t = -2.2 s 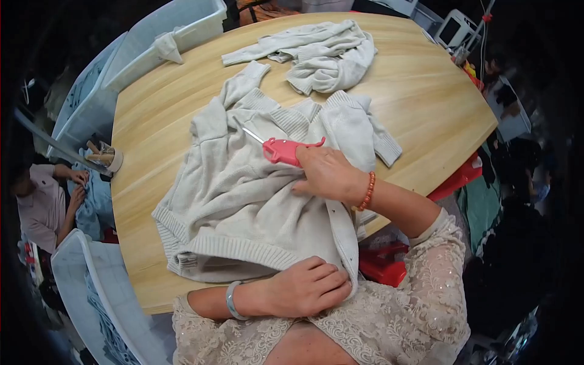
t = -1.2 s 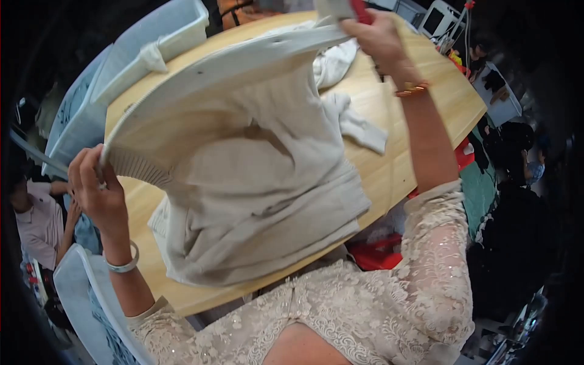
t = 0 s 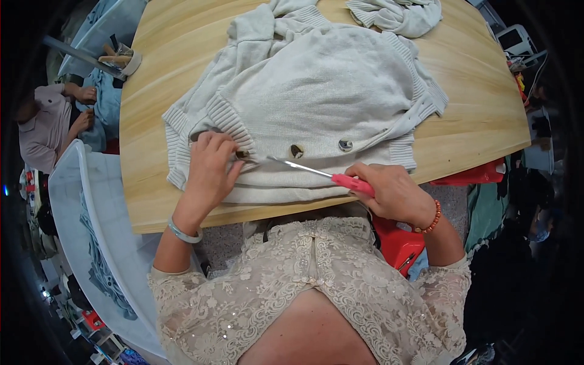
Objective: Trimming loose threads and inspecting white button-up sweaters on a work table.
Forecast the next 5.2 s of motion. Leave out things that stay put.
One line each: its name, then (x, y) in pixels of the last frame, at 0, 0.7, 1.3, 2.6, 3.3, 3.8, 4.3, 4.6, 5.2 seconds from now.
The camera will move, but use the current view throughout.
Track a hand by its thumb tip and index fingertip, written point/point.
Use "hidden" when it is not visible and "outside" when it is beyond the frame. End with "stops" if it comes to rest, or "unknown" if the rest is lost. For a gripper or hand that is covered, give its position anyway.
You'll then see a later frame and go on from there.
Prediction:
white button-up cardigan: (306, 105) (316, 102) (318, 97) (329, 100) (330, 92) (332, 86) (329, 88) (327, 81) (356, 110)
red air blow gun with metal nozzle: (350, 183) (394, 185) (403, 199) (425, 204) (436, 207) (435, 208) (445, 201) (443, 203) (458, 189)
left hand: (241, 163)/(240, 150) (297, 159)/(300, 151) (329, 162)/(334, 157) (372, 163)/(377, 155) (396, 157)/(399, 148) (401, 157)/(402, 146) (421, 146)/(423, 135) (419, 151)/(419, 147) (514, 246)/(532, 221)
right hand: (357, 193)/(354, 176) (399, 194)/(395, 178) (405, 208)/(412, 202) (428, 214)/(430, 205) (436, 219)/(442, 213) (435, 219)/(439, 212) (445, 211)/(448, 205) (441, 215)/(446, 210) (456, 191)/(460, 184)

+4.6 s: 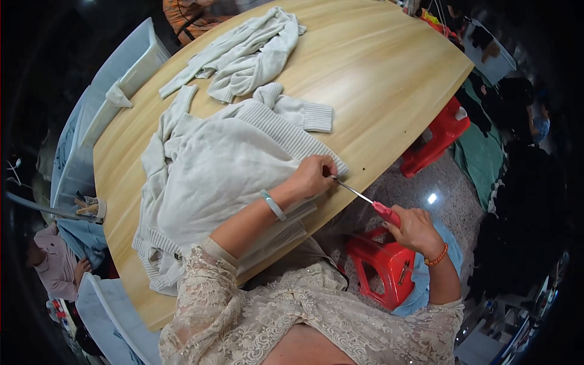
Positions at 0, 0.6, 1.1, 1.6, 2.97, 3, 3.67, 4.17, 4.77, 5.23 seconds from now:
white button-up cardigan: (219, 173) (298, 162) stops
white button-up cardigan: (251, 53) (251, 53) (251, 53) (251, 53) (301, 117) (304, 117) (248, 81) (220, 214) (218, 204) (225, 201)
red air blow gun with metal nozzle: (385, 213) (394, 188) (384, 191) (392, 184) (353, 163) (354, 166) (362, 158) (291, 216) (288, 231) (356, 132)
left hand: (332, 179)/(331, 175) (220, 321)/(338, 263) (145, 343)/outside (292, 112)/(291, 94) (326, 79)/(308, 71) (331, 76)/(309, 68) (124, 48)/(134, 37) (163, 258)/(147, 244) (169, 284)/(168, 273) (145, 264)/(147, 259)
right hand: (388, 225)/(394, 216) (392, 192)/(395, 181) (381, 196)/(383, 185) (385, 188)/(394, 191) (340, 182)/(356, 169) (338, 185)/(353, 168) (351, 169)/(354, 151) (289, 239)/(297, 221) (294, 243)/(296, 232) (352, 159)/(345, 141)

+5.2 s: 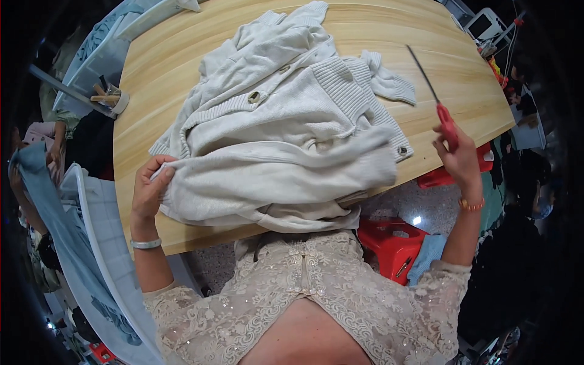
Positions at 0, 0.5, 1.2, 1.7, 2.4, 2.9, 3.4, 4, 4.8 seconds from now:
red air blow gun with metal nozzle: (446, 125) (353, 136) (403, 97) (423, 166) (413, 155) (320, 157) (341, 153) (303, 168) (256, 196)
left hand: (172, 171)/(175, 167) (170, 175)/(173, 168) (211, 147)/(214, 128) (364, 151)/(372, 127) (364, 152)/(373, 128) (363, 151)/(372, 128) (356, 154)/(366, 131) (206, 161)/(205, 138) (182, 176)/(180, 163)
right hand: (434, 144)/(435, 127) (364, 149)/(366, 138) (406, 108)/(416, 108) (425, 174)/(431, 166) (412, 166)/(420, 161) (336, 165)/(338, 151) (355, 161)/(348, 146) (313, 180)/(315, 165) (279, 198)/(281, 186)

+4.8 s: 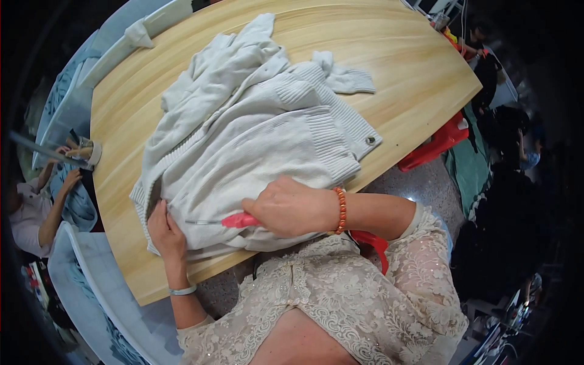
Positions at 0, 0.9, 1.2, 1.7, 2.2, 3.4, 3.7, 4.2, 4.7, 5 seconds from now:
red air blow gun with metal nozzle: (240, 221) (362, 184) (349, 145) (258, 67) (260, 69) (327, 173) (285, 211) (316, 192) (324, 203) (357, 195)
left hand: (168, 214)/(164, 201) (272, 146)/(277, 130) (215, 119)/(210, 105) (146, 134)/(145, 125) (129, 232)/(125, 224) (197, 220)/(189, 205) (196, 226)/(190, 219) (231, 202)/(221, 187) (231, 198)/(228, 190) (269, 185)/(265, 169)
right hand: (262, 218)/(262, 206) (366, 190)/(365, 177) (353, 149)/(358, 141) (272, 93)/(277, 83) (271, 87)/(274, 78) (334, 173)/(323, 159) (298, 216)/(290, 201) (327, 198)/(315, 187) (333, 211)/(325, 196) (361, 203)/(356, 188)

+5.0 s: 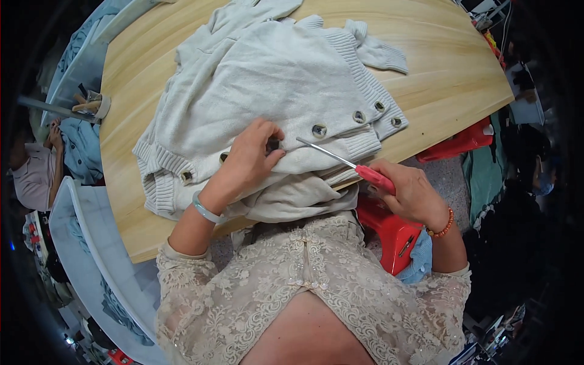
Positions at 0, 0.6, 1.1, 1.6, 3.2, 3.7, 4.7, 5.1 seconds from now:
white button-up cardigan: (260, 105) (274, 94) (282, 88) (273, 88) (291, 91) (291, 91) (291, 91) (259, 113)
red air blow gun with metal nozzle: (373, 178) (374, 186) (379, 186) (407, 178) (415, 219) (312, 232) (297, 226) hidden
left hand: (280, 152)/(277, 134) (289, 148)/(290, 132) (310, 142)/(310, 134) (352, 126)/(354, 113) (415, 129)/(411, 126) outside (231, 204)/(223, 172) (176, 168)/(184, 152)
right hand: (376, 188)/(373, 170) (375, 196)/(374, 179) (384, 198)/(388, 182) (405, 190)/(409, 176) (410, 229)/(416, 226) (328, 237)/(324, 229) (304, 231)/(289, 223) (370, 118)/(357, 103)

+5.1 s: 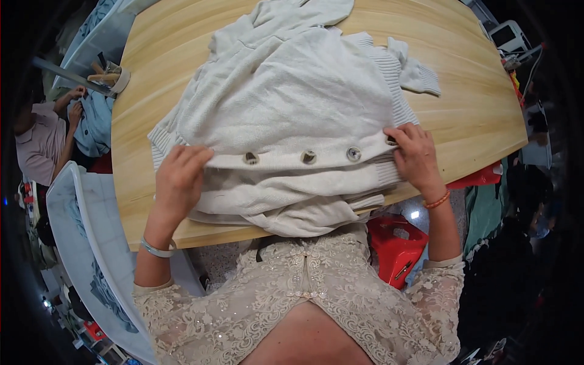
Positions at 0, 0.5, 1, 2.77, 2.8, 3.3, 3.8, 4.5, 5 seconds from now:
white button-up cardigan: (292, 123) (289, 122) (268, 118) (265, 120) (267, 120) (279, 116) (271, 112) (274, 117) (280, 115)
left hand: (197, 167)/(209, 152) (165, 124)/(176, 108) (199, 177)/(188, 159) (217, 165)/(210, 161) (219, 165)/(212, 161) (203, 131)/(199, 123) (228, 157)/(228, 156) (225, 173)/(227, 160) (212, 173)/(217, 167)
right hand: (399, 149)/(390, 132) (409, 76)/(403, 64) (378, 120)/(383, 108) (236, 165)/(232, 162) (236, 165)/(232, 162) (240, 177)/(236, 171) (242, 176)/(232, 159) (244, 174)/(233, 155) (245, 173)/(227, 167)

